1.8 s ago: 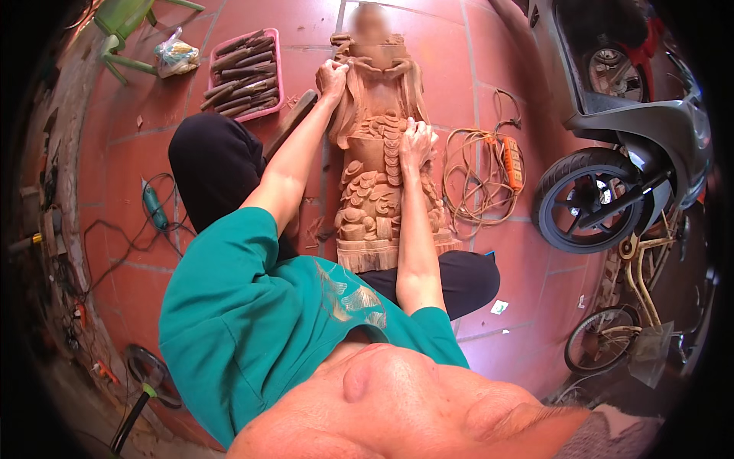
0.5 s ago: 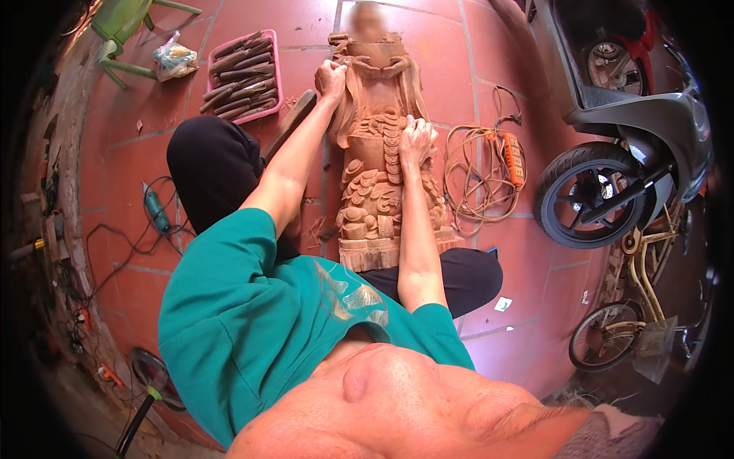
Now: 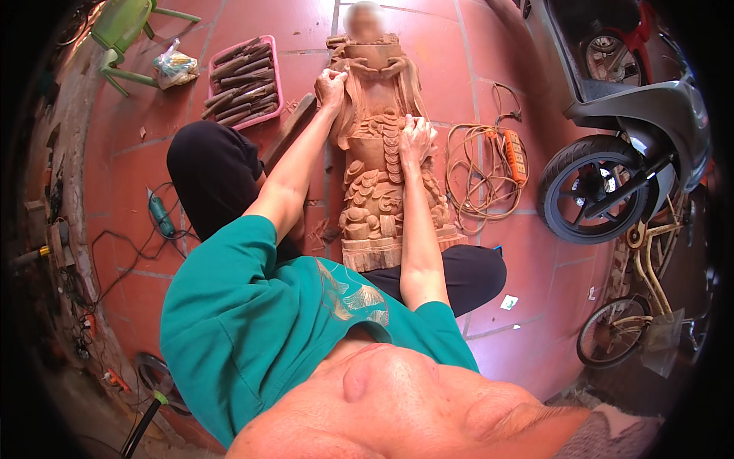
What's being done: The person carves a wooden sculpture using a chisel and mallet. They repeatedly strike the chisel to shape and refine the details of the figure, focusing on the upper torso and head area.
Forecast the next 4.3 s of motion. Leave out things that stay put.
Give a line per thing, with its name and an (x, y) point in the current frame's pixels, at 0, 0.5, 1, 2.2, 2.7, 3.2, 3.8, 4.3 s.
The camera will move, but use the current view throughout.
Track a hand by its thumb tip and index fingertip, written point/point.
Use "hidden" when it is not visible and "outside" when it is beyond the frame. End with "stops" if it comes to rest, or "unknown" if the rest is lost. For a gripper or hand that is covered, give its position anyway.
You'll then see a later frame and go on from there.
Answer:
wood carving chisel: (336, 75) (335, 59) (341, 63) (334, 68) (334, 59) (346, 60) stops
left hand: (347, 72)/(340, 76) (348, 55)/(338, 61) (349, 57)/(341, 64) (343, 65)/(337, 63) (339, 60)/(340, 61) (357, 62)/(353, 61) (354, 69)/(348, 61) (356, 62)/(349, 68)

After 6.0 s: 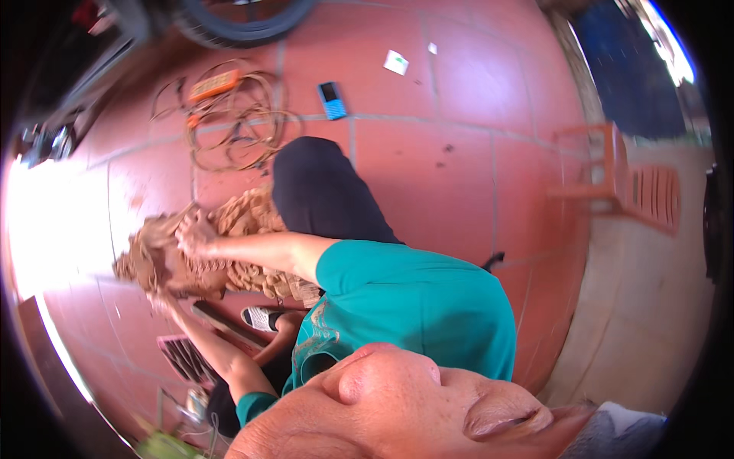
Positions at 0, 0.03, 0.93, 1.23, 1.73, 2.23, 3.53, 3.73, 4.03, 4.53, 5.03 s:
wood carving chisel: hidden hidden hidden hidden (162, 275) (157, 283) (167, 279) (171, 279) (159, 303) stops
left hand: (145, 253)/(149, 251) (145, 250)/(149, 248) (141, 253)/(144, 250) (143, 262)/(146, 260) (164, 269)/(160, 267) (156, 276)/(151, 275) (172, 272)/(169, 266) (175, 277)/(170, 268) (159, 283)/(157, 274) (159, 281)/(160, 276) (166, 279)/(167, 276)

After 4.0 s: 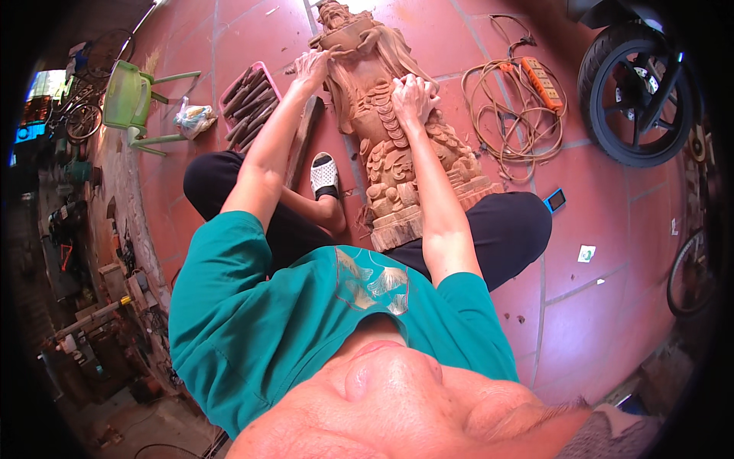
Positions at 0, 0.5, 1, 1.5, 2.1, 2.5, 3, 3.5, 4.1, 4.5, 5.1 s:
wood carving chisel: (300, 65) (300, 60) (303, 64) (313, 88) (312, 87) (313, 82) (314, 75) (315, 71) (317, 71) (319, 65) (317, 105)
left hand: (323, 62)/(331, 57) (325, 61)/(330, 60) (331, 69)/(333, 69) (343, 91)/(347, 88) (340, 88)/(340, 88) (336, 76)/(348, 69) (339, 76)/(348, 70) (341, 76)/(348, 72) (342, 75)/(343, 75) (343, 67)/(343, 66) (346, 110)/(351, 106)

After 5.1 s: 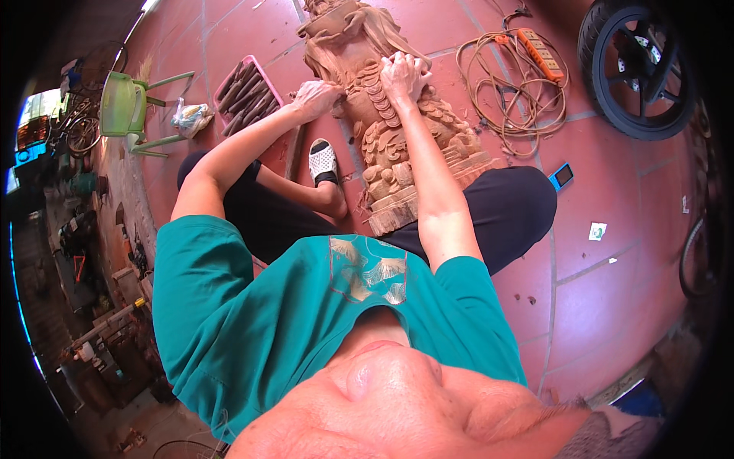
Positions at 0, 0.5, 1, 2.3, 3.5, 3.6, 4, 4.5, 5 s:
wood carving chisel: (305, 94) (314, 99) (317, 104) (304, 77) (298, 68) (303, 70) (307, 86) (300, 71) (316, 81)
left hand: (335, 96)/(340, 92) (337, 94)/(339, 90) (338, 94)/(340, 91) (326, 63)/(327, 62) (318, 50)/(324, 44) (324, 56)/(327, 54) (333, 67)/(334, 65) (319, 50)/(321, 48) (330, 70)/(330, 66)

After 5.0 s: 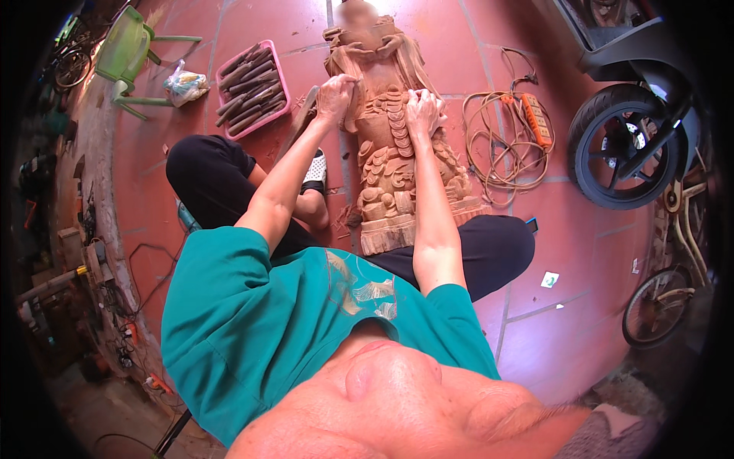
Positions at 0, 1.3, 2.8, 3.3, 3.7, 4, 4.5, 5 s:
wood carving chisel: (334, 88) (330, 58) (329, 64) (334, 73) (334, 47) (335, 71) (327, 49) (329, 87)
left hand: (351, 82)/(352, 78) (338, 54)/(335, 52) (338, 60)/(334, 59) (345, 67)/(342, 68) (345, 43)/(340, 47) (348, 67)/(344, 68) (337, 45)/(332, 48) (344, 79)/(342, 79)

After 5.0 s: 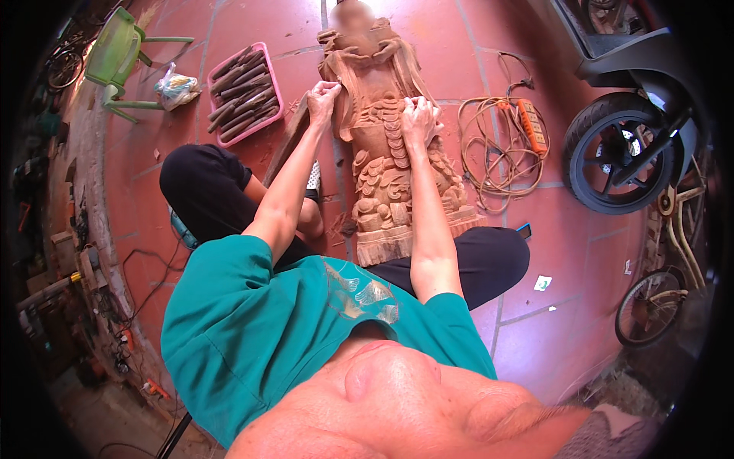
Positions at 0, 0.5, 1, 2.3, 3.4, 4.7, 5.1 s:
wood carving chisel: (323, 92) (316, 93) (321, 75) (315, 52) (321, 47) (294, 56) (312, 61)
left hand: (339, 84)/(337, 84) (337, 84)/(336, 82) (335, 68)/(331, 67) (338, 54)/(336, 53) (343, 52)/(340, 51) (319, 58)/(304, 59) (324, 56)/(321, 59)

